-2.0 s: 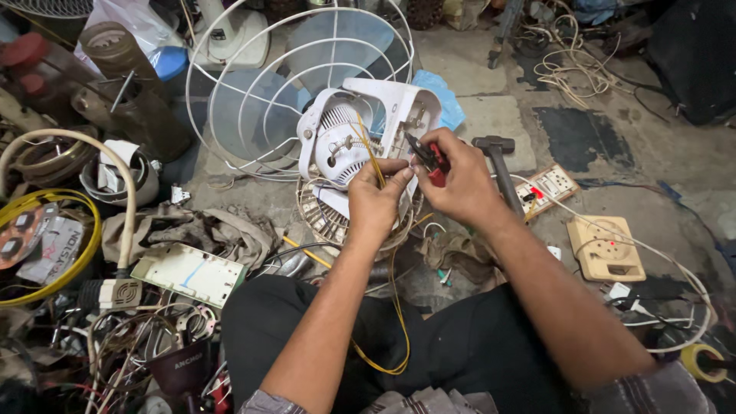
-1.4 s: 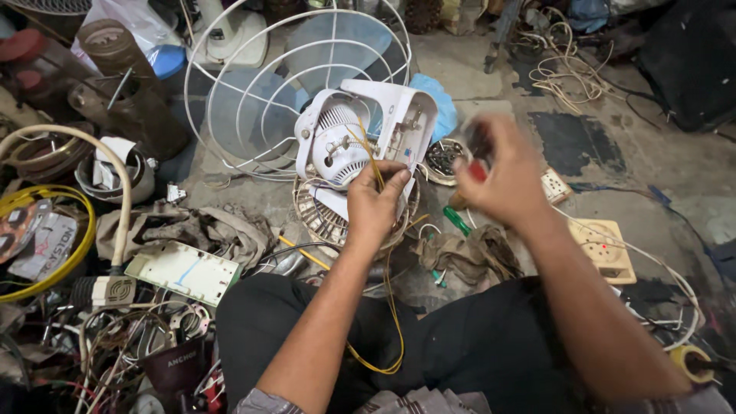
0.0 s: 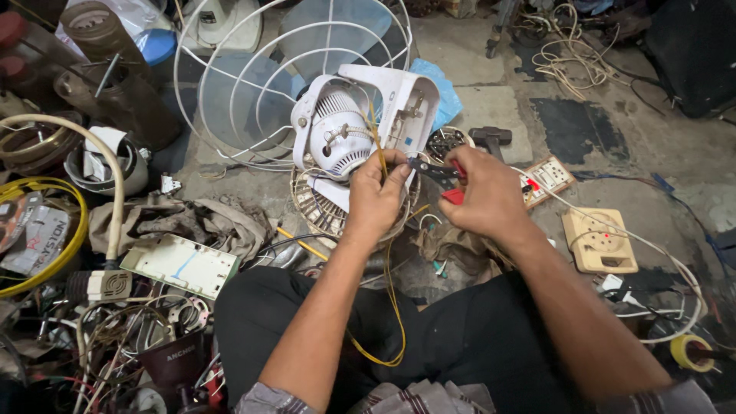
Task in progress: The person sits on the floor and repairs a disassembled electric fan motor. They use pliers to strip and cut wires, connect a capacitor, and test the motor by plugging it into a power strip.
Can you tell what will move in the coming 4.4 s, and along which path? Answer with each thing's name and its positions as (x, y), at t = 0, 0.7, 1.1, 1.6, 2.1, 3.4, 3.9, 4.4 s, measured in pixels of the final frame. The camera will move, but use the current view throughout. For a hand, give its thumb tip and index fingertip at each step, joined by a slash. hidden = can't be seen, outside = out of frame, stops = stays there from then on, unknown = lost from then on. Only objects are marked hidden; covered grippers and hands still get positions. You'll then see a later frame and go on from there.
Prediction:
red-handled wire stripper pliers: (442, 176) (452, 261) (451, 273) (464, 267) (464, 267) (474, 255) (487, 193) (457, 168)
yellow twin test wire: (393, 339) (399, 339) (405, 344) (422, 337) (416, 333) (390, 328) (396, 319) (396, 319)
small black plug: (527, 190) (527, 190) (527, 190) (527, 190) (547, 185) (537, 192) stops
left hand: (406, 170)/(406, 165) (394, 159)/(392, 156) (398, 162)/(398, 157) (408, 168)/(405, 163) (402, 169)/(399, 164) (410, 179)/(411, 166) (415, 174)/(418, 159) (414, 173)/(418, 158)
right hand: (445, 196)/(454, 157) (456, 269)/(453, 246) (451, 286)/(447, 256) (576, 189)/(574, 170) (539, 196)/(541, 186) (472, 275)/(474, 235) (491, 216)/(481, 155) (478, 185)/(453, 126)

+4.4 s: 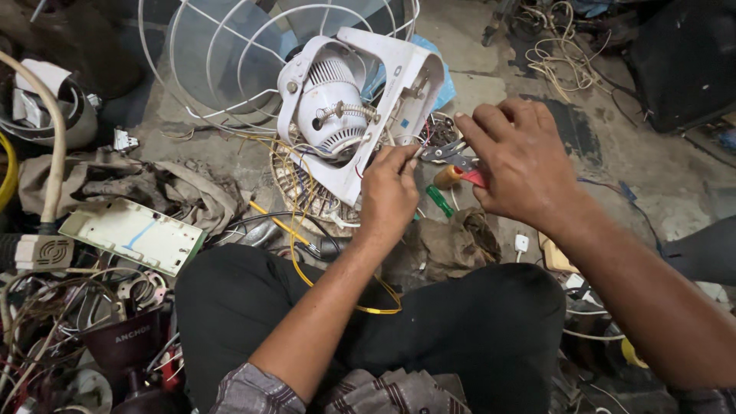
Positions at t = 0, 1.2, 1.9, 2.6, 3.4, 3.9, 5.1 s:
red-handled wire stripper pliers: (457, 162) (447, 164) (445, 145) (454, 183) (437, 176) (439, 180) (453, 232)
white fan with wire guard and blue blades: (333, 98) (336, 96) (343, 98) (340, 100) (340, 100) (340, 100) (347, 108)
right hand: (477, 183)/(462, 119) (468, 181)/(463, 148) (432, 151)/(430, 150) (440, 190)/(457, 154) (434, 202)/(438, 150) (436, 204)/(437, 162) (449, 240)/(451, 214)

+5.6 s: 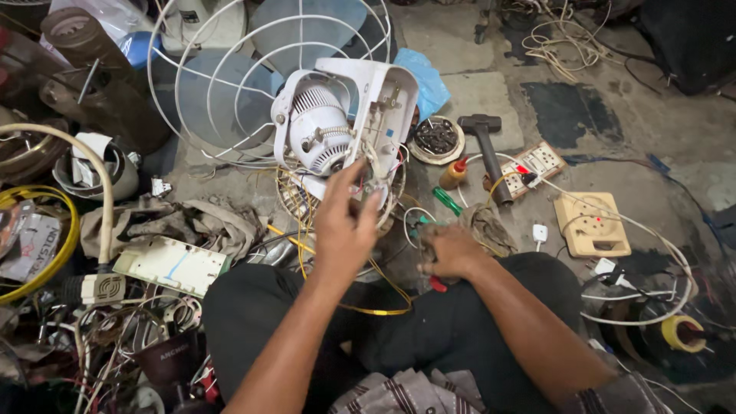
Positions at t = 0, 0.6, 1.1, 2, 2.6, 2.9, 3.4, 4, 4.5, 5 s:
red-handled wire stripper pliers: (432, 265) (443, 241) (459, 246) (527, 257) (573, 286) (528, 257) (454, 209) (427, 188) (454, 180) (425, 189)
white fan with wire guard and blue blades: (322, 118) (322, 118) (337, 119) (320, 121) (315, 122) (311, 124) (319, 125) stops
left hand: (372, 196)/(358, 166) (318, 268)/(307, 245) (406, 172)/(400, 158) (390, 170)/(395, 167) (390, 174)/(394, 170) (391, 174)/(390, 173) (397, 176)/(400, 175) (394, 179)/(397, 177) (394, 180)/(396, 179) (386, 175)/(390, 172)
right hand: (423, 272)/(425, 241) (401, 260)/(401, 248) (440, 261)/(448, 249) (549, 282)/(530, 246) (584, 251)/(556, 253) (493, 253)/(467, 258) (436, 233)/(453, 184) (428, 217)/(425, 159) (438, 197)/(447, 169) (422, 214)/(431, 175)

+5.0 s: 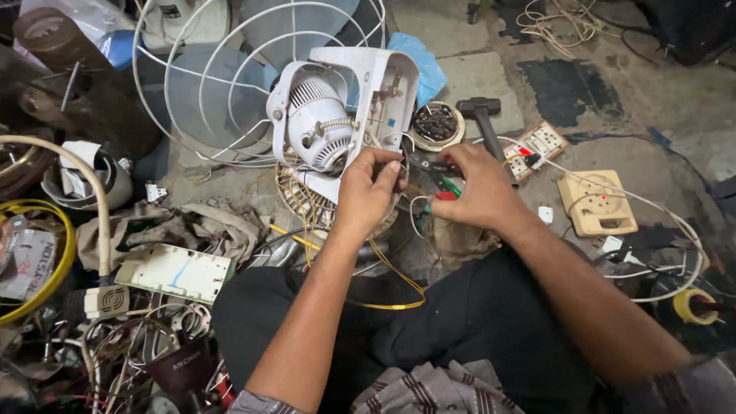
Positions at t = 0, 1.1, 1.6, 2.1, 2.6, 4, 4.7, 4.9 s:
red-handled wire stripper pliers: (438, 176) (435, 178) (491, 201) (451, 244) stops
left hand: (396, 164)/(400, 160) (400, 164)/(405, 160) (394, 158)/(401, 157) (388, 182)/(367, 146) (287, 246)/(278, 222) (406, 160)/(406, 150) stops
right hand: (436, 202)/(443, 161) (432, 205)/(438, 172) (489, 219)/(493, 178) (437, 263)/(430, 225) (422, 176)/(424, 138) (443, 180)/(443, 181) (432, 156)/(423, 161) (429, 157)/(419, 165)

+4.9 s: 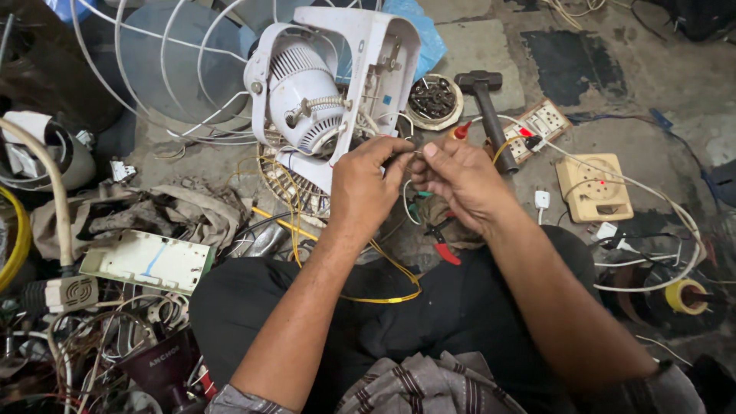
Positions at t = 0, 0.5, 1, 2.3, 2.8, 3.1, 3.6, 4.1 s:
yellow twin test wire: (392, 300) (392, 300) (365, 323) (422, 312) (404, 303) (405, 307) (404, 314) (415, 332)
left hand: (406, 156)/(406, 145) (407, 157)/(407, 138) (249, 282)/(239, 264) (236, 225)/(243, 220) (208, 211)/(211, 219) (204, 215)/(205, 219) (201, 216)/(206, 221) (350, 226)/(356, 215)
right hand: (431, 146)/(419, 155) (430, 153)/(426, 152) (372, 325)/(365, 294) (541, 137)/(537, 112) (528, 127)/(533, 123) (526, 128)/(528, 122) (529, 138)/(526, 132) (401, 263)/(390, 244)

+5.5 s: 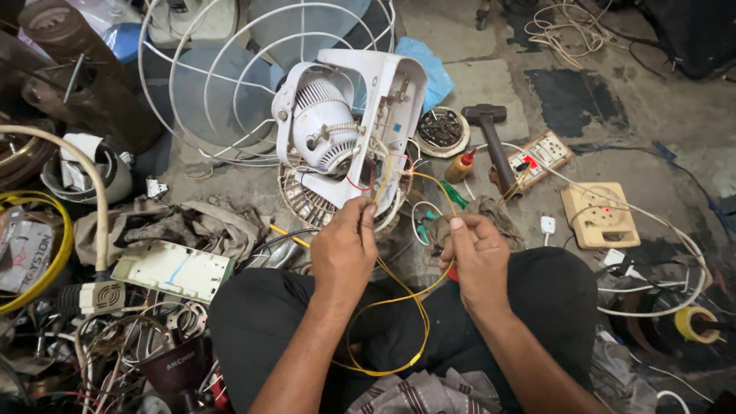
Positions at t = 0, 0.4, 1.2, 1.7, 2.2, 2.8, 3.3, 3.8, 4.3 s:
yellow twin test wire: (420, 334) (421, 335) (423, 335) (429, 335) (442, 332) (450, 325) (450, 328) (377, 300) (421, 340)
left hand: (371, 208)/(368, 204) (372, 208)/(369, 206) (382, 224)/(379, 216) (388, 225)/(384, 217) (385, 226)/(380, 219) (388, 224)/(383, 217) (373, 231)/(370, 224) (359, 250)/(365, 247) (249, 239)/(256, 241)
right hand: (456, 222)/(449, 222) (458, 223)/(450, 221) (472, 223)/(464, 222) (473, 219)/(463, 219) (472, 218)/(464, 218) (466, 211)/(459, 213) (475, 216)/(469, 218) (375, 265)/(375, 263) (432, 242)/(429, 231)

